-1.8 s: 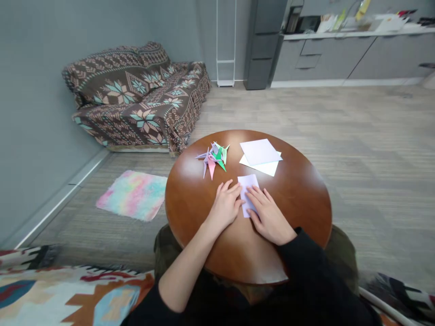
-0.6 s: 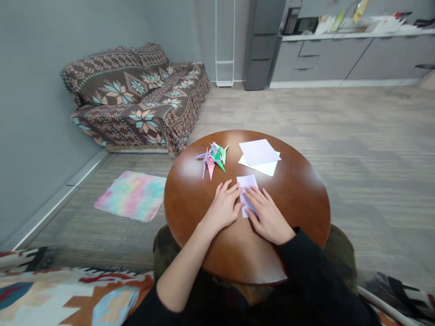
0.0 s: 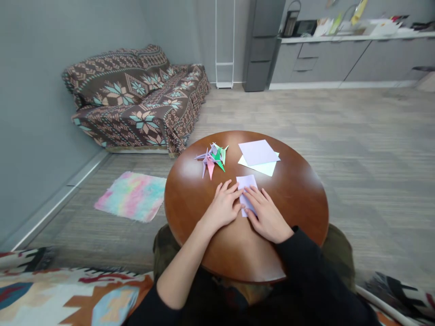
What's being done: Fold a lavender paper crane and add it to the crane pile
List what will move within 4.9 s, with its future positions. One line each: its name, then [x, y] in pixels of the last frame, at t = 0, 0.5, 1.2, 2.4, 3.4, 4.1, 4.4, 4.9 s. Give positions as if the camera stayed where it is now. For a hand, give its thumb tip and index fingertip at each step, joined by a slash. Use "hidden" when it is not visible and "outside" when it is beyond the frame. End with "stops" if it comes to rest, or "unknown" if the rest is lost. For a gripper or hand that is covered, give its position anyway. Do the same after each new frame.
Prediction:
left hand: [241, 204]/[246, 190] [243, 206]/[246, 191] [245, 207]/[246, 188] [238, 211]/[242, 183] [249, 209]/[246, 187] unknown
right hand: [247, 210]/[241, 192] [250, 196]/[243, 186] [251, 198]/[243, 186] [251, 197]/[244, 184] [253, 194]/[259, 181] [253, 203]/[255, 185] stops

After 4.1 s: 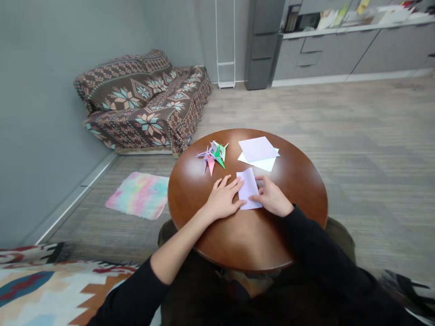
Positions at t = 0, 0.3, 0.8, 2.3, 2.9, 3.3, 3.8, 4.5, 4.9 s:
lavender origami paper sheet: [249, 189] [249, 190] [249, 189] [251, 190] [253, 191] [251, 194] stops
right hand: [251, 197]/[254, 180] [251, 198]/[254, 180] [251, 197]/[254, 180] [249, 193]/[244, 181] [252, 191]/[247, 180] [251, 188]/[245, 180] [251, 188]/[243, 183] [261, 215]/[254, 210] [268, 198]/[266, 199]

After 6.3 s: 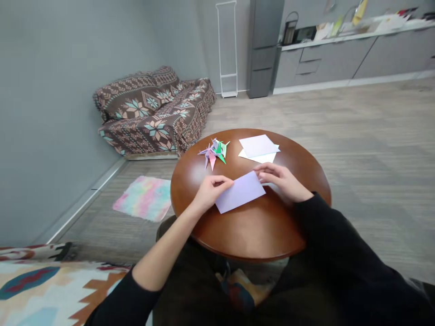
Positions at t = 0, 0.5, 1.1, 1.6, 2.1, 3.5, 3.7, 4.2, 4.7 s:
lavender origami paper sheet: [241, 191] [245, 195] [244, 195] [244, 179] [242, 177] [253, 169] [253, 171] [253, 175] [255, 176]
left hand: [234, 184]/[234, 188] [240, 184]/[241, 189] [238, 182]/[241, 183] [237, 171]/[236, 173] [246, 181]/[255, 172] [252, 184]/[250, 169] [256, 190]/[252, 168] [239, 177]/[244, 170] [238, 175]/[242, 169]
right hand: [261, 174]/[258, 175] [256, 173]/[257, 177] [253, 174]/[253, 177] [254, 169]/[259, 179] [252, 171]/[251, 169] [250, 174]/[250, 175] [251, 173]/[255, 182] [264, 174]/[263, 172] [263, 171]/[259, 167]

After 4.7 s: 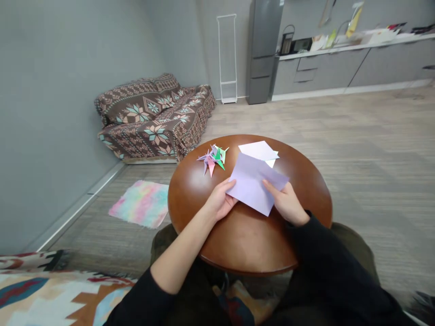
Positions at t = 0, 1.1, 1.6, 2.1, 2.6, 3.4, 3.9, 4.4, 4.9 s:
lavender origami paper sheet: [256, 184] [244, 174] [240, 168] stops
left hand: [238, 182]/[242, 176] [244, 164]/[244, 164] [241, 153]/[243, 156] [239, 150]/[243, 152] [239, 150]/[240, 149] [239, 151]/[239, 150] stops
right hand: [263, 179]/[259, 175] [244, 168]/[247, 168] [238, 161]/[239, 162] [237, 161]/[237, 164] stops

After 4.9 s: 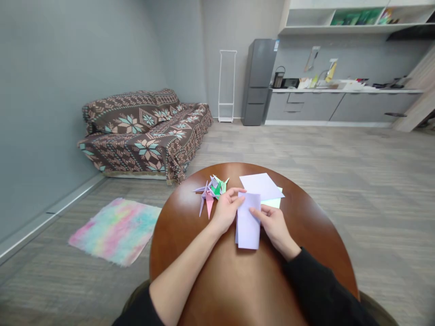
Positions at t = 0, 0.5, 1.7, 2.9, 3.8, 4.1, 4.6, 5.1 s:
lavender origami paper sheet: [248, 220] [250, 219] [249, 223] [247, 225] [248, 230] stops
left hand: [249, 197]/[245, 193] [249, 197]/[249, 194] [250, 199]/[251, 197] [252, 202]/[245, 198] [254, 205]/[248, 203] stops
right hand: [250, 209]/[249, 213] [251, 209]/[251, 212] [256, 207]/[260, 216] [246, 220]/[244, 217] [252, 212]/[253, 218] [251, 213]/[259, 222] [252, 214]/[260, 222] [254, 210]/[257, 215]

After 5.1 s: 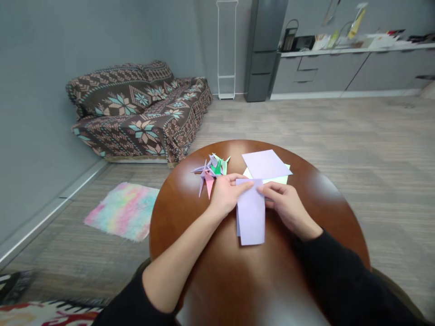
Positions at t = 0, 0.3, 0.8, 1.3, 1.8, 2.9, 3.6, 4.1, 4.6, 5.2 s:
lavender origami paper sheet: [251, 212] [258, 224] [260, 233] [260, 209] [257, 222] [262, 200] [261, 199] [251, 200] [253, 223] [252, 226]
left hand: [258, 183]/[251, 182] [259, 191]/[254, 192] [256, 196]/[252, 196] [241, 192]/[240, 195] [257, 217]/[248, 215] [261, 185]/[253, 199] [256, 179]/[256, 192] [251, 191]/[244, 197] [257, 215]/[252, 218] [256, 212]/[252, 215]
right hand: [257, 189]/[260, 194] [256, 193]/[263, 200] [251, 203]/[259, 209] [267, 197]/[271, 200] [264, 197]/[266, 191] [271, 186]/[275, 189] [271, 185]/[274, 191] [271, 188]/[276, 193] [264, 209]/[263, 215] [267, 211]/[264, 214]

